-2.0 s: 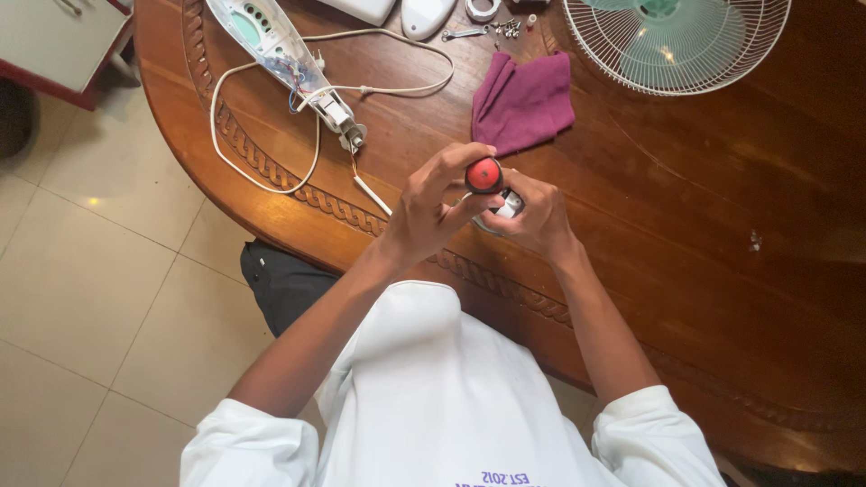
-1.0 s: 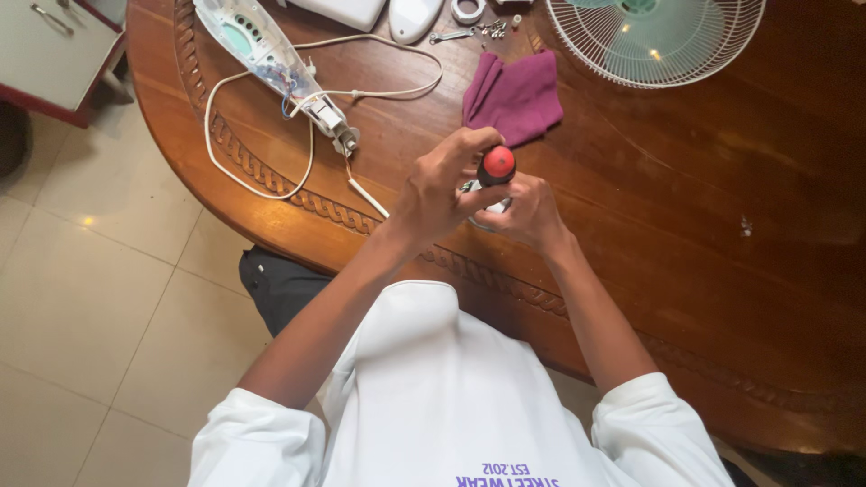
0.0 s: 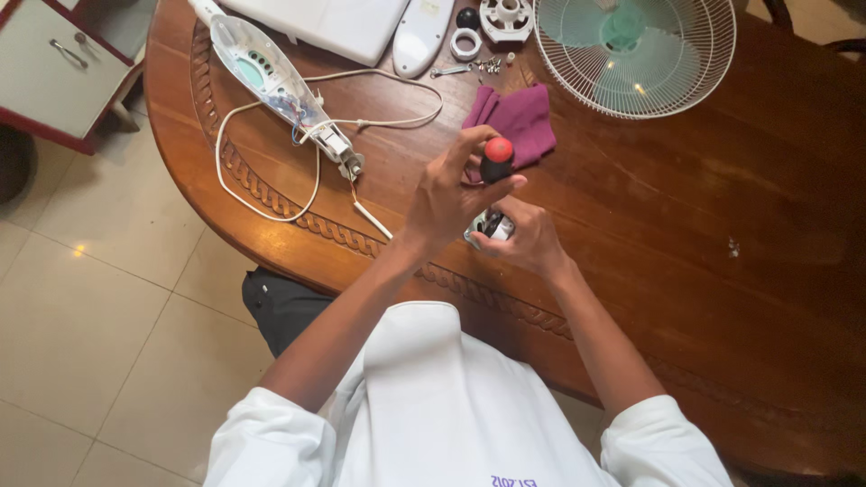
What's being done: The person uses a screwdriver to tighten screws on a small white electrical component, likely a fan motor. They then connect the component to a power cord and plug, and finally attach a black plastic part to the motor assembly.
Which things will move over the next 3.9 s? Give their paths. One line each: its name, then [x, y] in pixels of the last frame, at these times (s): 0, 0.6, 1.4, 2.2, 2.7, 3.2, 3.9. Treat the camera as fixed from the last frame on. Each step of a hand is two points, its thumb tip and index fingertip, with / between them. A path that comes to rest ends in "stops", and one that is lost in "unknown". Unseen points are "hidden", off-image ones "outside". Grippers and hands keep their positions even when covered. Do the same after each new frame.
red and black screwdriver: [495, 162] [481, 164] [501, 189] [516, 196] [527, 181] stops
left hand: [518, 182]/[493, 136] [509, 176]/[482, 135] [521, 200]/[509, 152] [529, 206]/[543, 175] [525, 191]/[550, 159] [532, 199]/[550, 162] [537, 202]/[556, 164]

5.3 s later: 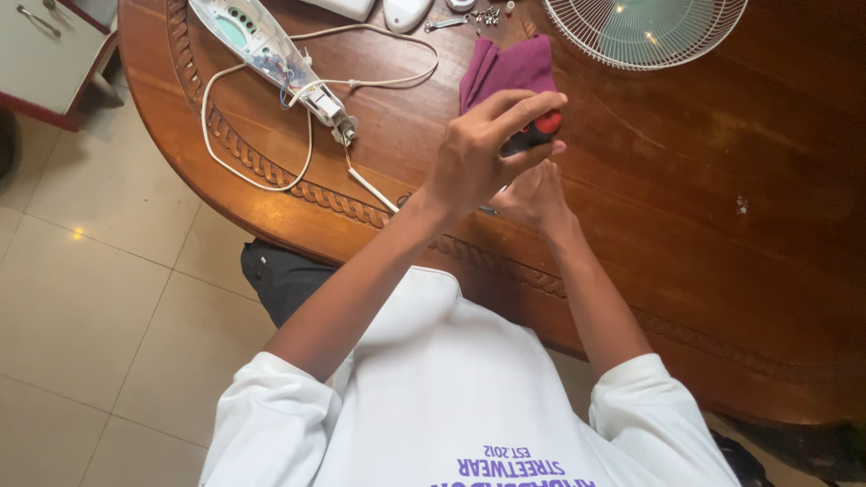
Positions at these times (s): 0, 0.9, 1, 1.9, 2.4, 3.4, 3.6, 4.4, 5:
red and black screwdriver: [530, 134] [501, 130] [504, 140] [537, 139] [545, 149] [483, 152] [481, 149] [462, 134] [478, 189]
fan motor with white gearbox: [494, 203] [491, 196] [487, 202] [492, 211] [495, 215] [494, 176] [496, 176] [491, 158] [488, 153]
left hand: [560, 150]/[557, 96] [543, 112]/[525, 127] [549, 137]/[528, 148] [571, 134]/[547, 143] [576, 152]/[544, 158] [510, 172]/[500, 142] [504, 172]/[495, 145] [492, 147]/[479, 135] [492, 143]/[472, 124]
right hand: [478, 185]/[495, 140] [473, 200]/[477, 143] [478, 206]/[478, 146] [491, 202]/[499, 142] [493, 199]/[495, 152] [476, 185]/[507, 128] [481, 191]/[503, 128] [442, 195]/[462, 172] [476, 214]/[485, 172]

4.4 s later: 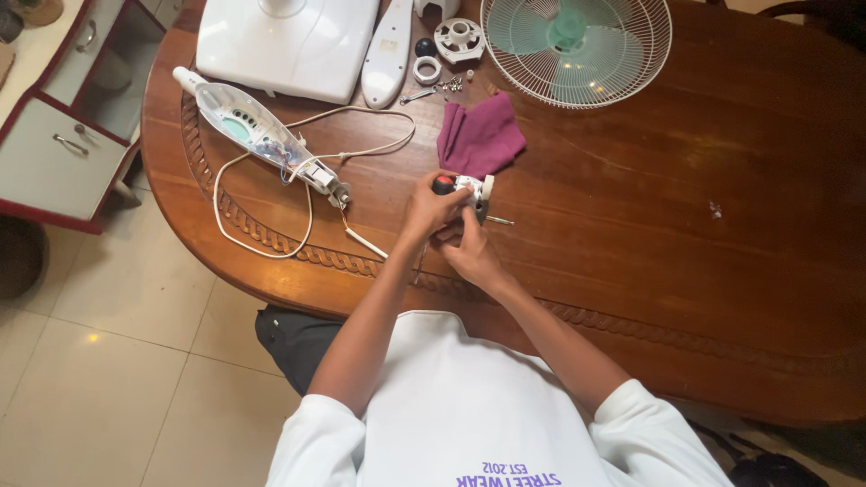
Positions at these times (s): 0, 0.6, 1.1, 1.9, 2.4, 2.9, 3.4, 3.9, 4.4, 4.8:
red and black screwdriver: [442, 185] [463, 228] [546, 181] [532, 173] [537, 178] [530, 182] [526, 181] [526, 186] [530, 181] [507, 189]
fan motor with white gearbox: [470, 200] [467, 197] [468, 214] [477, 217] stops
left hand: [469, 192]/[457, 183] [468, 188]/[450, 176] [469, 205]/[475, 184] [483, 232]/[485, 193] [481, 231]/[484, 193] [480, 230]/[483, 194] [482, 232]/[483, 193] [482, 232]/[484, 193] [481, 232]/[485, 195] [477, 242]/[488, 202]
right hand: [433, 239]/[447, 216] [465, 250]/[467, 213] [527, 195]/[538, 172] [503, 162]/[512, 164] [514, 163]/[521, 170] [503, 171]/[512, 172] [497, 171]/[506, 175] [497, 176]/[507, 179] [503, 170]/[514, 172] [521, 177]/[507, 177]

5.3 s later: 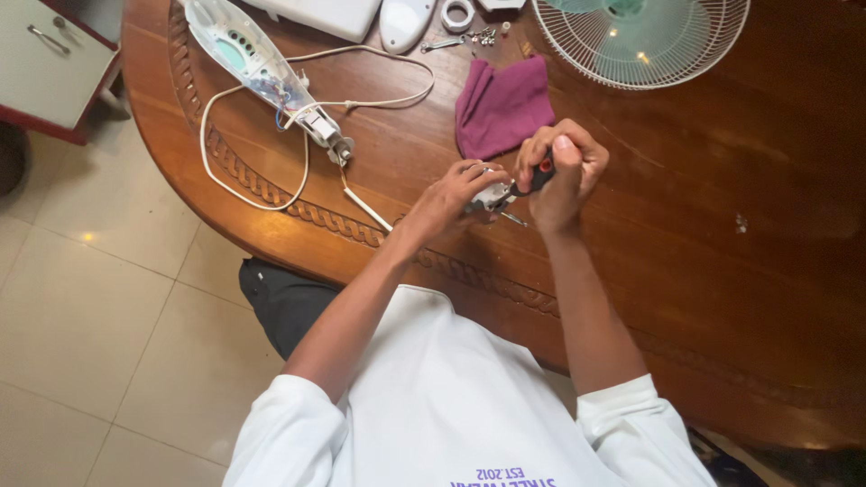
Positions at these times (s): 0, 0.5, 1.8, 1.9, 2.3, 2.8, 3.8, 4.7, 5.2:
red and black screwdriver: [533, 180] [551, 195] [569, 185] [561, 189] [560, 197] [563, 198] [560, 200] [557, 183] [556, 201]
fan motor with white gearbox: [490, 195] [491, 199] [484, 218] [484, 218] [487, 218] stops
left hand: [490, 221]/[507, 179] [488, 221]/[505, 178] [479, 241]/[490, 204] [482, 238]/[493, 202] [486, 241]/[497, 206] [485, 238]/[496, 204] stops
right hand: [559, 138]/[542, 159] [561, 170]/[541, 197] [613, 148]/[586, 173] [599, 151]/[574, 176] [587, 163]/[567, 187] [588, 169]/[566, 190] [595, 168]/[569, 192] [553, 156]/[549, 184] [568, 163]/[540, 176]

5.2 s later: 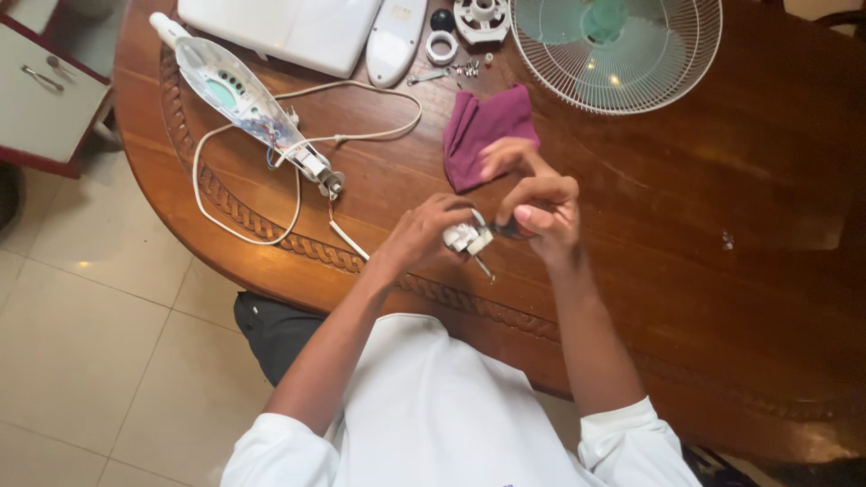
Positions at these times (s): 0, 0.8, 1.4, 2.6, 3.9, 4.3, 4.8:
red and black screwdriver: [514, 227] [518, 220] [496, 223] [547, 198] [560, 224] stops
fan motor with white gearbox: [467, 234] [462, 229] [455, 238] [460, 239] [459, 209] [483, 246] [445, 247]
white sleeved motor cable: [352, 242] [352, 242] [352, 242] [352, 242] [409, 272] [389, 272] [358, 262]
left hand: [461, 256]/[476, 222] [454, 251]/[469, 215] [455, 255]/[475, 218] [465, 251]/[472, 216] [465, 210]/[450, 165] [462, 276]/[441, 227] [411, 292]/[414, 268]
right hand: [522, 190]/[499, 203] [522, 198]/[506, 226] [491, 204]/[481, 224] [569, 168]/[542, 190] [467, 202]/[475, 176] [484, 240]/[515, 211] [459, 268]/[488, 224]

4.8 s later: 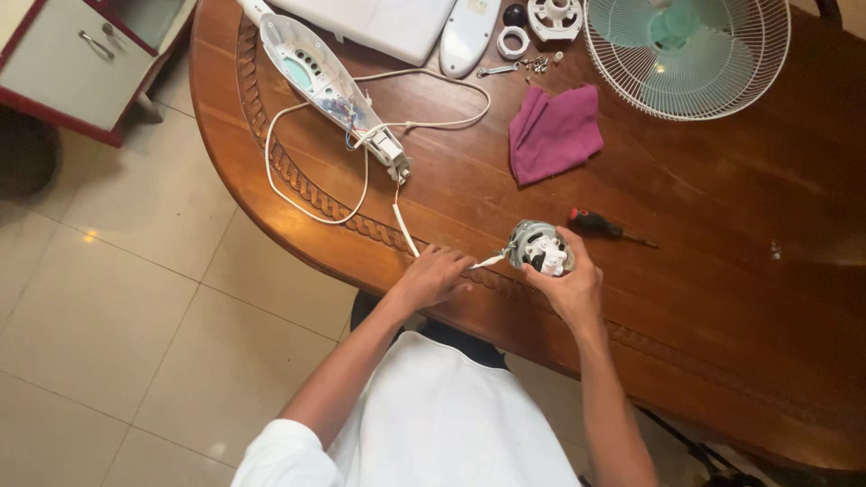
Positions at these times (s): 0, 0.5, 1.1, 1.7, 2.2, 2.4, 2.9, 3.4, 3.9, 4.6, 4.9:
fan motor with white gearbox: [539, 249] [514, 226] [503, 188] [445, 162] stops
white sleeved motor cable: [417, 253] [442, 241] [432, 236] [401, 231] [432, 228] [443, 229] [446, 232] [406, 207] [413, 175] [416, 182] [412, 175]
left hand: [467, 287]/[472, 264] [369, 216]/[371, 206] [347, 180]/[352, 174] [353, 127]/[350, 121] [363, 139]/[366, 134] [360, 140]/[368, 136] [356, 124]/[354, 126] [352, 108]/[358, 104] [361, 112]/[358, 113] [363, 103]/[358, 108] [364, 98]/[359, 100]
right hand: [527, 269]/[558, 229] [543, 247]/[552, 237] [516, 227]/[554, 213] [465, 225]/[502, 207] [386, 197]/[393, 187] [397, 193]/[399, 182] [402, 194]/[400, 180] [392, 198]/[404, 193] [409, 172]/[411, 168] stops

